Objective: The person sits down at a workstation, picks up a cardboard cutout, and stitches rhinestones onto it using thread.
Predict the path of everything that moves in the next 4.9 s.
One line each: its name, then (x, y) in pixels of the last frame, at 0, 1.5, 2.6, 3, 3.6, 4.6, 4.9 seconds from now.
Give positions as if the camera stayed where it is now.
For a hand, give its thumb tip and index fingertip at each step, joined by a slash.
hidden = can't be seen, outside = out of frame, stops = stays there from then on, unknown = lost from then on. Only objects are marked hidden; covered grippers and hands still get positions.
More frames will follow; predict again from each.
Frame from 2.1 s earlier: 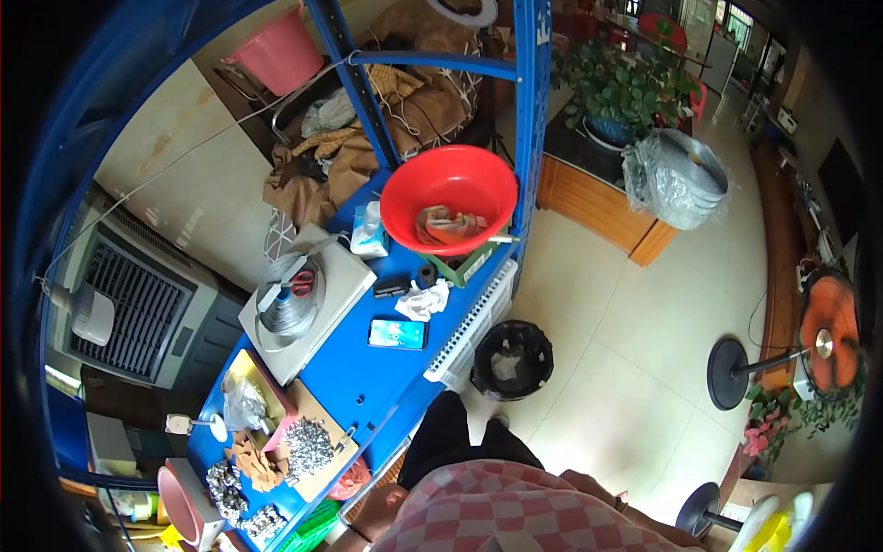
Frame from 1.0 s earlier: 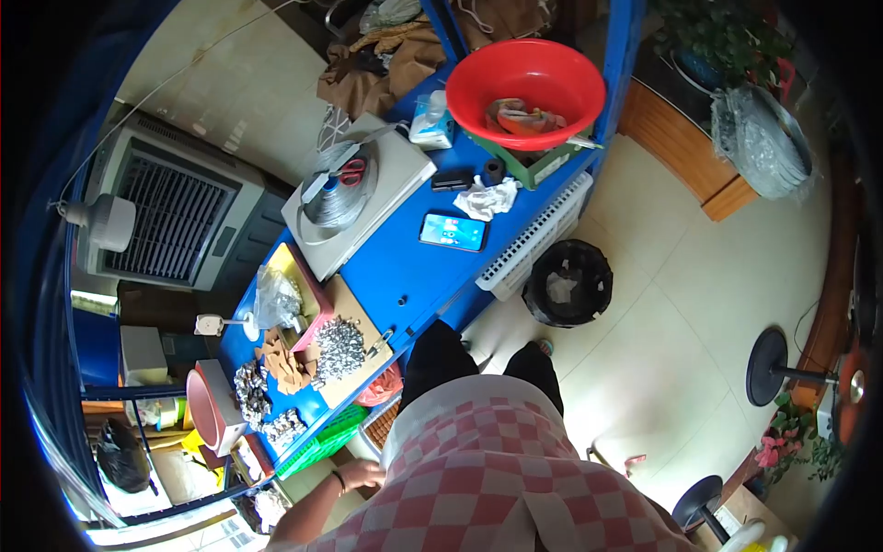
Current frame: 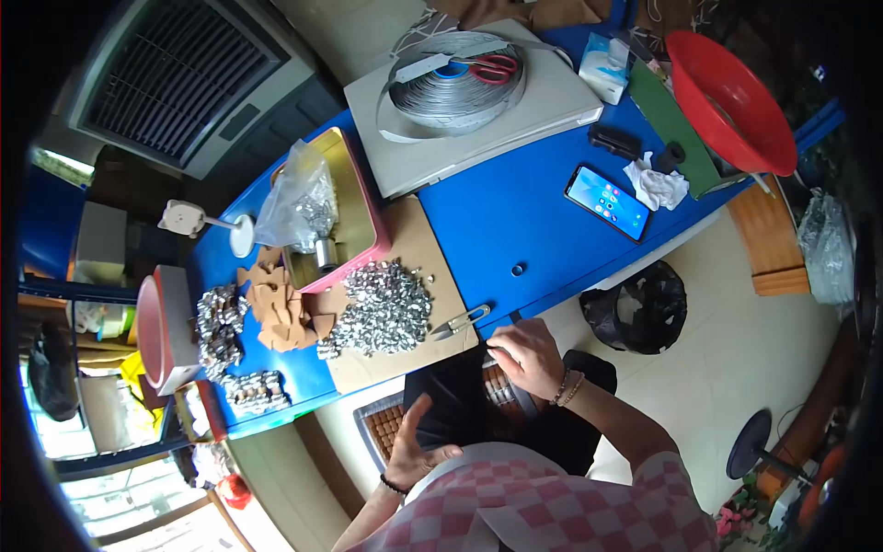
cardboard cutout with rhinestones: (327, 338) (327, 338) (327, 338) (327, 338) (320, 336) (344, 432) (360, 456)
metal thimble ring: (519, 269) (400, 440) (384, 438) hidden hidden hidden hidden
left hand: (459, 452)/(424, 401) (380, 465)/(376, 456) (376, 441)/(376, 431) (318, 406)/(314, 401) (321, 354)/(313, 351) (351, 452)/(340, 448) (362, 470)/(360, 465)
right hand: (494, 353)/(498, 347) (380, 468)/(378, 462) (371, 452)/(363, 423) (379, 407)/(381, 402) (377, 408)/(376, 402) (357, 448)/(350, 437) (366, 466)/(367, 460)

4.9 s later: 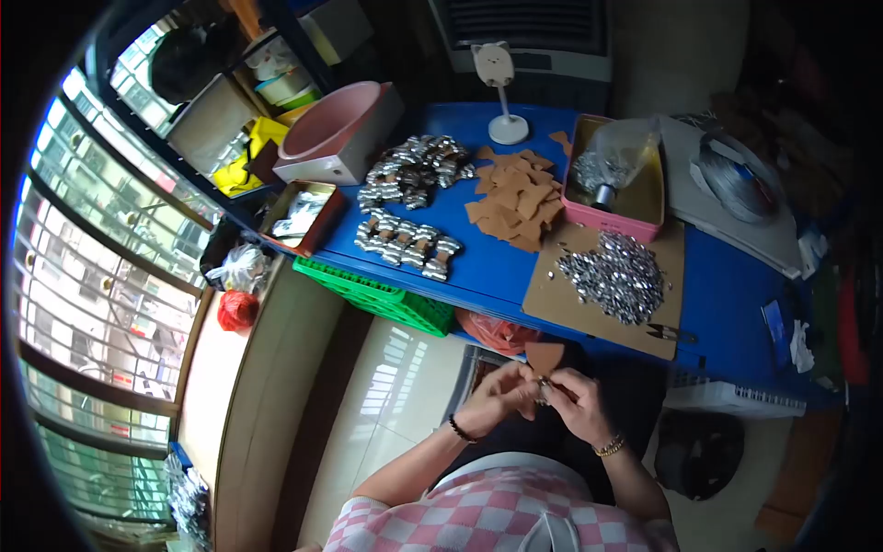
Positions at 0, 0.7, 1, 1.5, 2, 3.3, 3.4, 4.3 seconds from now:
cardboard cutout with rhinestones: (544, 373) (539, 361) (531, 362) (529, 360) (405, 299) (498, 320) (515, 334) (556, 411)
needle with thin thread: hidden hidden hidden (540, 363) (567, 372) hidden hidden (564, 389)
left hand: (534, 388)/(533, 382) (519, 361)/(533, 366) (521, 356)/(531, 364) (517, 374)/(525, 368) (395, 312)/(407, 311) (490, 334)/(495, 330) (515, 351)/(516, 342) (540, 401)/(549, 392)
right hand: (549, 386)/(549, 382) (550, 369)/(551, 374) (542, 368)/(545, 374) (542, 365)/(547, 370) (584, 380)/(579, 383) (717, 436)/(713, 436) (710, 421)/(706, 422) (582, 411)/(570, 395)

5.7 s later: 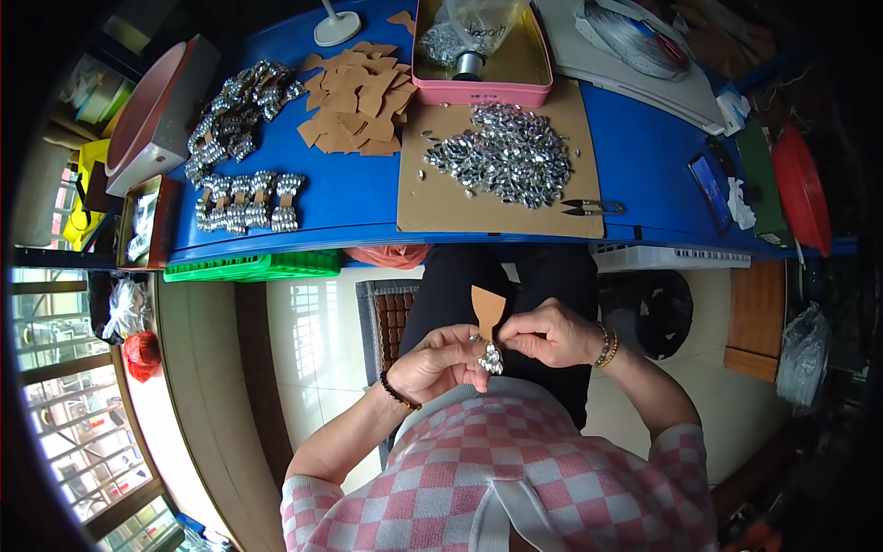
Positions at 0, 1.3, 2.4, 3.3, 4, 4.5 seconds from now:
cardboard cutout with rhinestones: (488, 328) (492, 301) (409, 271) (447, 277) (483, 305) (480, 313)
left hand: (476, 347)/(483, 347) (492, 323)/(495, 323) (415, 290)/(407, 284) (449, 297)/(437, 290) (467, 313)/(470, 300) (483, 330)/(484, 315)
right hand: (507, 344)/(504, 343) (520, 324)/(518, 304) (546, 288)/(547, 291) (468, 292)/(475, 293) (494, 279)/(495, 275) (486, 288)/(488, 294)

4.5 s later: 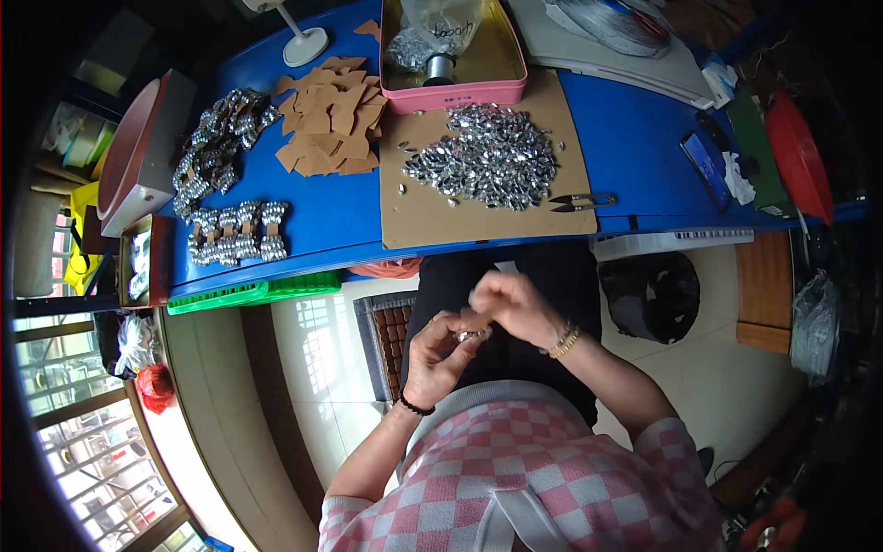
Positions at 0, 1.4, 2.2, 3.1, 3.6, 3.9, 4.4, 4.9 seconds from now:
cardboard cutout with rhinestones: (472, 326) (498, 362) (493, 371) (503, 361) (506, 359) (515, 364) (512, 372) (512, 355)
left hand: (476, 343)/(475, 328) (475, 355)/(474, 344) (471, 361)/(466, 356) (481, 377)/(495, 372) (486, 381)/(495, 368) (491, 380)/(502, 368) stops
right hand: (475, 300)/(478, 305) (511, 334)/(511, 330) (509, 358)/(505, 355) (512, 369)/(501, 364) (514, 364)/(502, 361) (525, 362)/(514, 359) (515, 363)/(511, 360) (512, 366)/(511, 360)

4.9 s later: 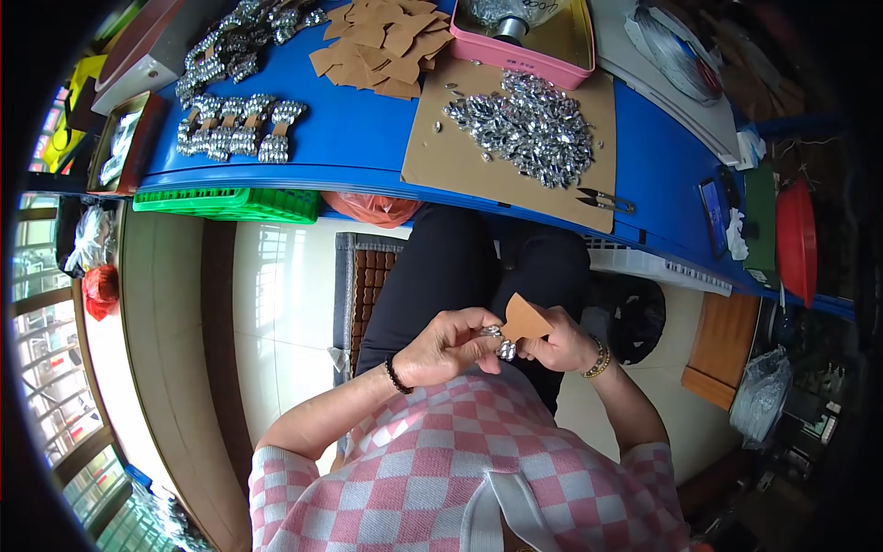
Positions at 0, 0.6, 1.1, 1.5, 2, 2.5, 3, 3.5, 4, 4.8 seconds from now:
cardboard cutout with rhinestones: (517, 327) (524, 316) (522, 311) (526, 317) (527, 329) (527, 322) (518, 308) (501, 298) (351, 231) (493, 267)
left hand: (496, 343)/(506, 339) (506, 334)/(511, 332) (501, 328)/(507, 329) (502, 336)/(512, 336) (501, 343)/(515, 344) (507, 341)/(516, 335) (500, 324)/(504, 320) (487, 325)/(490, 322) (368, 266)/(367, 263) (478, 295)/(486, 287)
right hand: (513, 339)/(513, 332) (519, 340)/(516, 296) (520, 340)/(520, 329) (527, 347)/(525, 343) (530, 347)/(525, 341) (525, 340)/(515, 324) (536, 324)/(533, 286) (500, 334)/(499, 327) (668, 344)/(667, 341) (514, 295)/(511, 286)

